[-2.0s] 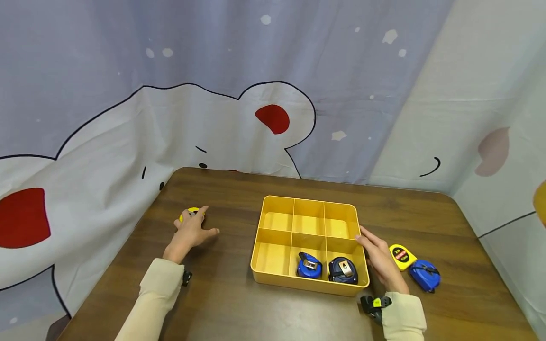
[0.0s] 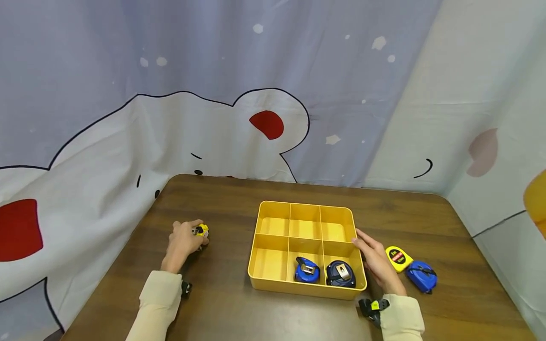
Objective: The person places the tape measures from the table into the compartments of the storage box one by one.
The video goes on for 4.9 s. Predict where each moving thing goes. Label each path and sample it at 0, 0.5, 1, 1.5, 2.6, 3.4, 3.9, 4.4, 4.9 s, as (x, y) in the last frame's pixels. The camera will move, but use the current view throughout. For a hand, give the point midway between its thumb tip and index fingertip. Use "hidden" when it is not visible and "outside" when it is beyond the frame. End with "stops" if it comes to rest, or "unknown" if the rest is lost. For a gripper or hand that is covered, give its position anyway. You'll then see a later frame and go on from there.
yellow tape measure with black strap and metal clip: (200, 231) (208, 232) (223, 236) (240, 241) (276, 256) (281, 256) (281, 259) (281, 260) (271, 264)
left hand: (206, 228) (214, 228) (229, 232) (247, 239) (280, 256) (281, 254) (279, 259) (281, 265) (272, 224)

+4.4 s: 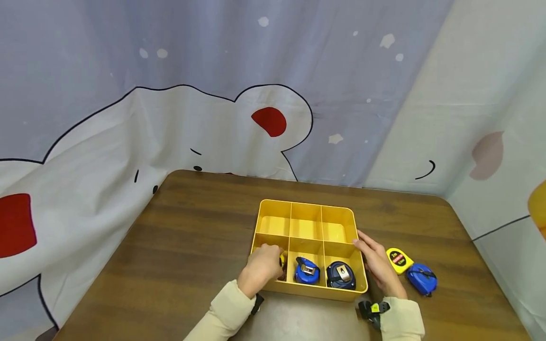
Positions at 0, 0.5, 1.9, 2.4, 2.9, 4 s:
blue tape measure with black strap: (421, 278) (421, 278) (416, 269) (417, 271) (424, 268) (380, 238)
left hand: (281, 265) (273, 224) (260, 223) (263, 227) stops

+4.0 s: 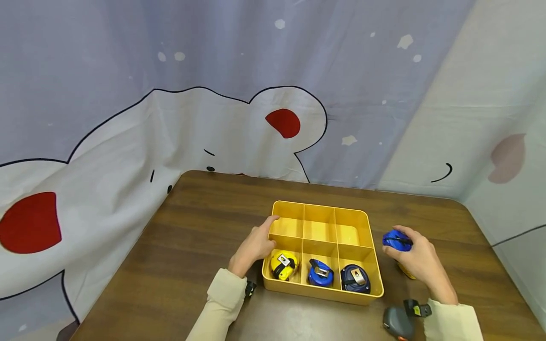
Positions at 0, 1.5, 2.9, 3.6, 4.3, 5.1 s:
blue tape measure with black strap: (397, 242) (353, 226) (344, 231) (344, 233) (345, 231) (344, 237)
right hand: (385, 234) (345, 224) (334, 231) (336, 235) (335, 231) (395, 231)

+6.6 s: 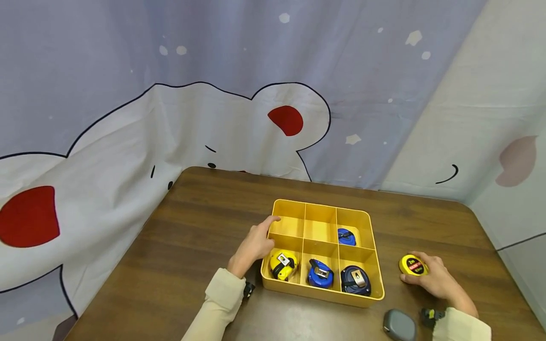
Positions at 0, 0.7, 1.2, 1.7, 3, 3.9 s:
yellow tape measure with black and red label: (414, 266) (414, 260) (413, 247) (401, 238) (319, 222) (313, 222)
right hand: (403, 262) (405, 255) (401, 245) (390, 235) (313, 222) (309, 222)

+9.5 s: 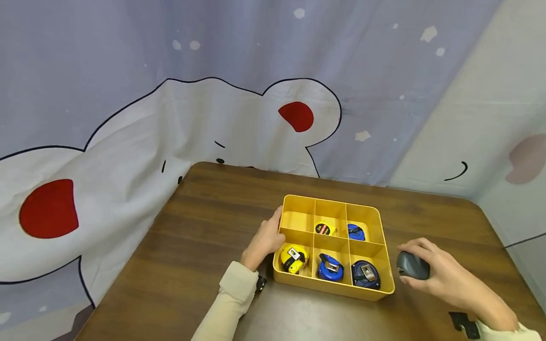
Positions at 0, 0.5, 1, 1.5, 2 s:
gray tape measure: (413, 266) (362, 234) (325, 220) (303, 213) hidden
right hand: (394, 264) (348, 233) (313, 219) (295, 215) unknown

